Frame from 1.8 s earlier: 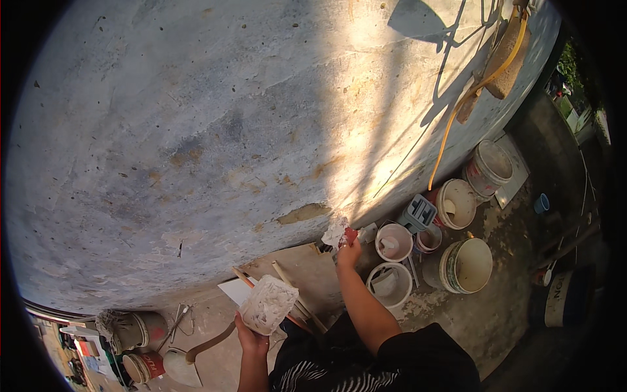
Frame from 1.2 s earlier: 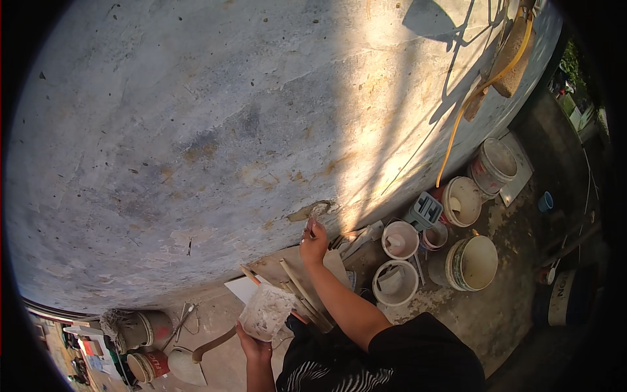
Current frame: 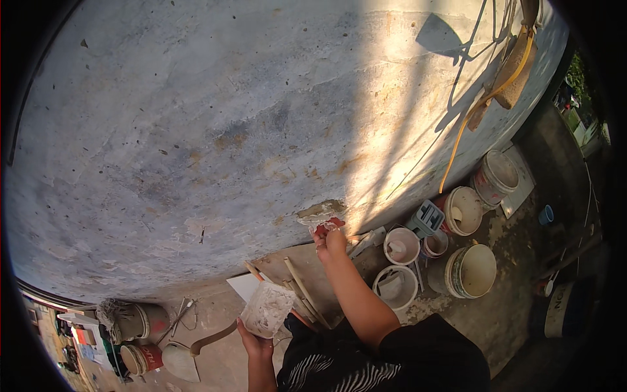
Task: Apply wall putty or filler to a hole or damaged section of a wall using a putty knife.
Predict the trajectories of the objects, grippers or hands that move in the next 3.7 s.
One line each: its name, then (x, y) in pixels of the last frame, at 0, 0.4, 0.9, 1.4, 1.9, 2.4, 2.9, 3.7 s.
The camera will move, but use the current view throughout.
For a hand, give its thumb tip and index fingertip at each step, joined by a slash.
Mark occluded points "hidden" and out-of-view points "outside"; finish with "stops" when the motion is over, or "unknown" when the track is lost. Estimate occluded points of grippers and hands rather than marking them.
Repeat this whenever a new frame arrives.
red-handled putty knife: (324, 222) (329, 212) (336, 207) (330, 237) (293, 225) (328, 242) (318, 249) (315, 248)
rectangular plastic tub of white putty: (267, 310) (265, 308) (269, 303) (267, 300) (261, 303) (269, 297) (272, 296) (285, 279)
left hand: (237, 319)/(253, 306) (235, 318)/(249, 305) (239, 312)/(253, 300) (237, 310)/(252, 296) (232, 315)/(245, 301) (237, 307)/(252, 294) (239, 307)/(255, 293) (245, 289)/(263, 275)
right hand: (325, 223)/(327, 219) (328, 211)/(333, 210) (337, 212)/(340, 205) (333, 240)/(332, 233) (285, 239)/(289, 224) (336, 247)/(333, 239) (329, 253)/(324, 242) (329, 250)/(329, 242)

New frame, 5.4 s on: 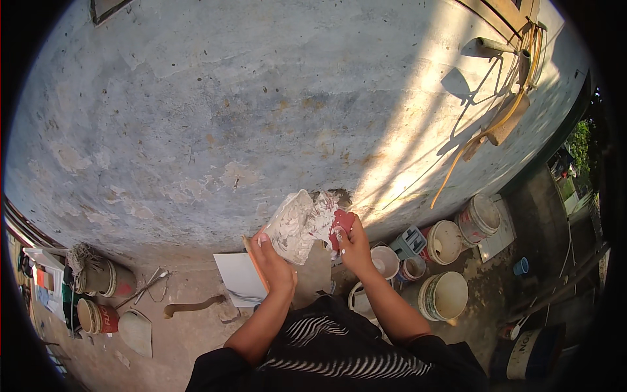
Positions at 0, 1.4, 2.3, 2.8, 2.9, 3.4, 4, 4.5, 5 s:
red-handled putty knife: (330, 220) (315, 252) (339, 220) (334, 201) (335, 200) (342, 208) (331, 201) (335, 193) (327, 210)
rectangular plastic tub of white putty: (292, 228) (291, 241) (268, 246) (252, 253) stops
left hand: (259, 236)/(265, 227) (256, 244)/(263, 237) (236, 252)/(249, 243) (222, 263)/(233, 254) (222, 264)/(232, 255) unknown
right hand: (338, 228)/(339, 217) (324, 256)/(319, 246) (341, 226)/(335, 222) (333, 203)/(330, 199) (334, 204)/(331, 200) (344, 218)/(342, 214) (331, 203)/(327, 199) (340, 199)/(334, 193) (330, 214)/(326, 212)

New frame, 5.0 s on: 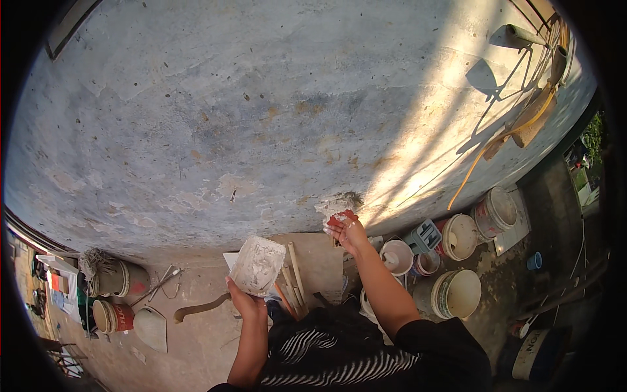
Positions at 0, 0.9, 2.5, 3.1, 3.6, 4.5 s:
red-handled putty knife: (337, 213) (343, 226) (346, 196) (354, 231) (380, 180) (394, 233)
rectangular plastic tub of white putty: (258, 266) (255, 268) (256, 266) (262, 263) (261, 265) (284, 258)
left hand: (226, 277)/(237, 267) (224, 280)/(236, 269) (224, 277)/(237, 267) (230, 273)/(243, 262) (228, 275)/(242, 265) (248, 263)/(264, 251)
right hand: (340, 217)/(336, 215) (345, 225)/(341, 224) (350, 196)/(346, 197) (356, 231)/(350, 229) (391, 179)/(382, 178) (396, 244)/(392, 232)

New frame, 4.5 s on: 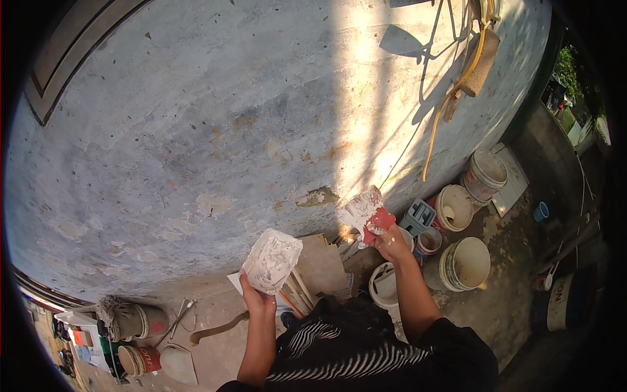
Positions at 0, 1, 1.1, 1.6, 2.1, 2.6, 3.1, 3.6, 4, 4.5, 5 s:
red-handled putty knife: (366, 215) (343, 218) (338, 219) (328, 218) (336, 229) (319, 235) (312, 247) (312, 258) (319, 245) (322, 217) (319, 200)
rectangular plastic tub of white putty: (271, 262) (316, 251) (315, 250) (305, 250) (297, 250) (287, 243) (285, 245) (286, 251) (277, 253) (265, 268) (256, 275)
left hand: (239, 271)/(253, 259) (291, 260)/(301, 249) (290, 259)/(299, 248) (276, 258)/(286, 246) (271, 257)/(280, 246) (265, 254)/(267, 243) (259, 256)/(263, 245) (258, 262)/(269, 251) (250, 266)/(263, 252) (238, 283)/(249, 267) (231, 295)/(241, 281)
right hand: (371, 224)/(365, 214) (358, 229)/(357, 214) (355, 228)/(352, 215) (348, 230)/(346, 218) (349, 238)/(348, 224) (330, 244)/(326, 231) (321, 251)/(314, 240) (320, 259)/(315, 252) (331, 249)/(324, 243) (328, 219)/(326, 216) (325, 200)/(325, 197)

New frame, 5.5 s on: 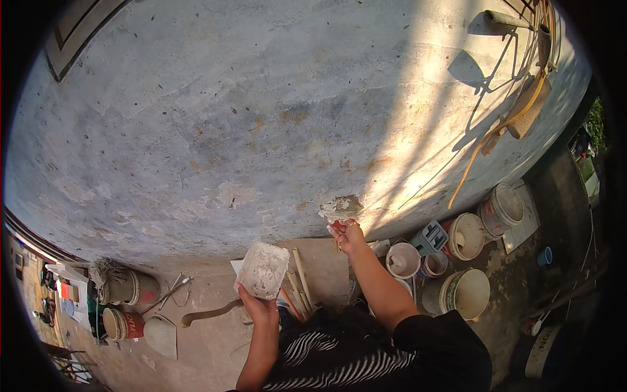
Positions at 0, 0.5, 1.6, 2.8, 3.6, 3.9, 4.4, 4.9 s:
red-handled putty knife: (337, 220) (341, 217) (342, 223) (335, 229) (336, 223) (339, 213) (341, 202) (338, 213)
rectangular plastic tub of white putty: (263, 270) (262, 270) (259, 274) (250, 283) (255, 278) stops
left hand: (234, 285)/(247, 271) (232, 284)/(245, 271) (231, 287)/(242, 275) (225, 295)/(236, 284) (227, 291)/(240, 279) unknown
right hand: (341, 222)/(340, 218) (348, 222)/(344, 220) (348, 225)/(346, 224) (335, 239)/(337, 231) (339, 225)/(334, 222) (342, 212)/(338, 209) (352, 206)/(348, 204) (336, 222)/(334, 217)

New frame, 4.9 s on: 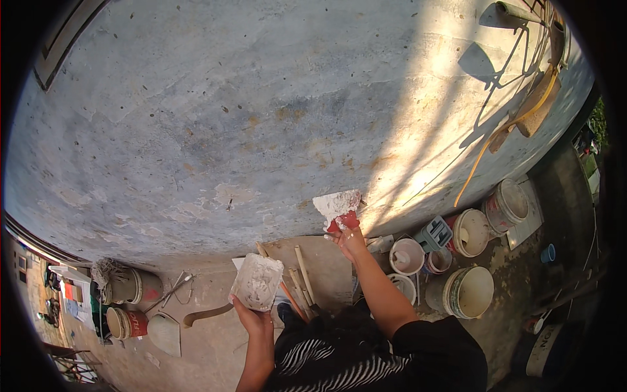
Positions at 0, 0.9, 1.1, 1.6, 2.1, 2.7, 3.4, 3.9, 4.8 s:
red-handled putty knife: (340, 211) (336, 232) (344, 204) (378, 179) (348, 197) (358, 227) (405, 189) (369, 251) (278, 317)
rectangular plastic tub of white putty: (257, 282) (254, 283) (256, 279) (263, 275) (257, 278) (261, 278) (279, 268) (339, 276) (261, 325)
left hand: (229, 296)/(241, 282) (227, 296)/(238, 284) (227, 294)/(240, 280) (233, 287)/(246, 275) (229, 290)/(242, 278) (230, 291)/(243, 278) (247, 279)/(262, 266) (306, 282)/(321, 270) (233, 341)/(246, 321)
right hand: (339, 220)/(336, 215) (336, 234)/(335, 231) (342, 203)/(340, 202) (380, 189)/(379, 181) (348, 204)/(345, 200) (357, 228)/(357, 226) (408, 201)/(407, 192) (382, 256)/(376, 245) (294, 321)/(285, 314)

